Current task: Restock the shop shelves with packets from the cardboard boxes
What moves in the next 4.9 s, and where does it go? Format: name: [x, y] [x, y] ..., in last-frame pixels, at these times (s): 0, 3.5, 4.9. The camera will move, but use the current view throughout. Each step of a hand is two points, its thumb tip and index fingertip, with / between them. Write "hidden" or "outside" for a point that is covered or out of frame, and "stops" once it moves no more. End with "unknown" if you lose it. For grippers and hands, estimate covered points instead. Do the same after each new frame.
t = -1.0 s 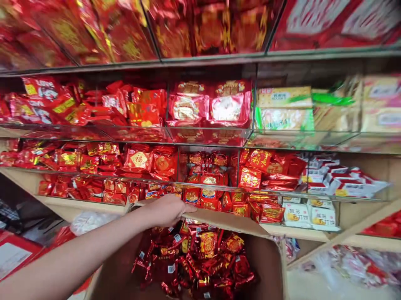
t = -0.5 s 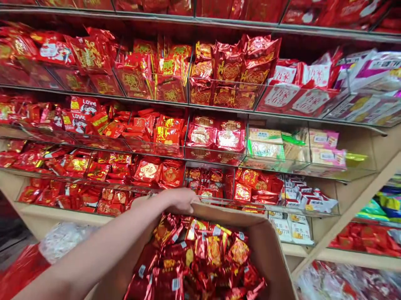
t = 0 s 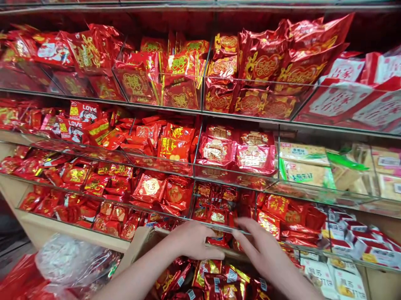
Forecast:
open cardboard box of red packets: [213, 275] [213, 287] [213, 287]
left hand: [221, 255]/[214, 246] [215, 236]/[210, 232] [209, 205]/[211, 206]

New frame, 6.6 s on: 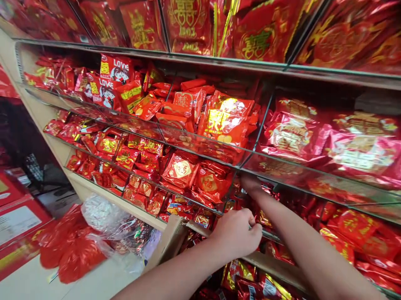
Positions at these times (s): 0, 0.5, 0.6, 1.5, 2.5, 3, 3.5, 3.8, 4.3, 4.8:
small red and gold foil packet: [249, 195] [238, 185] [238, 185] [245, 184] [245, 184] hidden hidden hidden hidden hidden
small red and gold foil packet: hidden hidden hidden [273, 224] [270, 229] [242, 185] stops
left hand: [257, 225]/[254, 229] [260, 227]/[255, 230] [260, 227]/[255, 229] [251, 214]/[250, 202] [247, 194]/[243, 209] [256, 218]/[255, 221] [261, 228]/[259, 232] [261, 230]/[259, 234] stops

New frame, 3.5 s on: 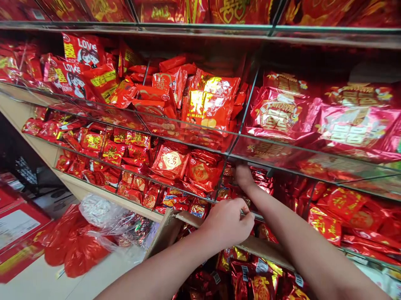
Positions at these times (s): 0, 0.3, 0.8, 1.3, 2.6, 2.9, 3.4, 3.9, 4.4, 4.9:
small red and gold foil packet: [229, 171] [231, 171] [231, 171] [232, 172] [238, 173] [238, 173] [238, 173] [238, 173] hidden hidden
small red and gold foil packet: hidden hidden hidden hidden [265, 207] [274, 231] [281, 235] [274, 238] [235, 176] [230, 174]
left hand: [251, 214]/[250, 218] [251, 216]/[250, 220] [251, 218]/[250, 221] [252, 217]/[250, 221] [243, 195]/[241, 194] [237, 185]/[233, 195] [233, 184]/[227, 200] [237, 186]/[232, 201] [246, 209]/[243, 203] [250, 214]/[247, 216]
right hand: [233, 169]/[233, 165] [236, 168]/[236, 164] [237, 167]/[238, 167] [238, 167]/[239, 167] [250, 210]/[254, 192] [255, 201]/[257, 184] [277, 197]/[263, 202] [263, 207]/[257, 196] [237, 173]/[235, 168] [229, 174]/[237, 165]

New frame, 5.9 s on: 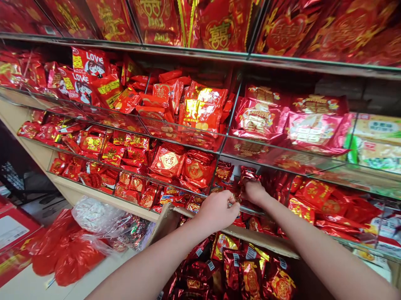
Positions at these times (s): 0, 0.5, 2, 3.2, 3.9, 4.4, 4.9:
small red and gold foil packet: hidden [241, 199] [239, 203] [225, 174] stops
left hand: [239, 205]/[236, 208] [234, 201]/[235, 201] [225, 179]/[221, 185] [232, 196]/[232, 196] [236, 204]/[237, 204] [236, 202]/[235, 203] [233, 190]/[228, 175]
right hand: [244, 195]/[243, 185] [246, 208]/[246, 194] [251, 189]/[246, 194] [226, 175]/[229, 170] unknown

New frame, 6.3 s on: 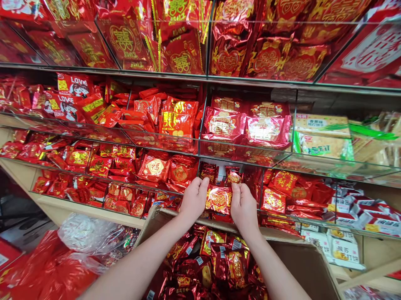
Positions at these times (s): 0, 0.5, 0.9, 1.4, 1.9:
small red and gold foil packet: [219, 199] [217, 190] [205, 176] stops
left hand: [207, 179]/[202, 192] [205, 179]/[204, 191] [217, 197]/[215, 202] [217, 202]/[216, 207] [219, 201]/[217, 207]
right hand: [235, 185]/[233, 194] [227, 182]/[228, 181] [213, 176]/[212, 175] [212, 178]/[211, 173] [229, 177]/[232, 170]

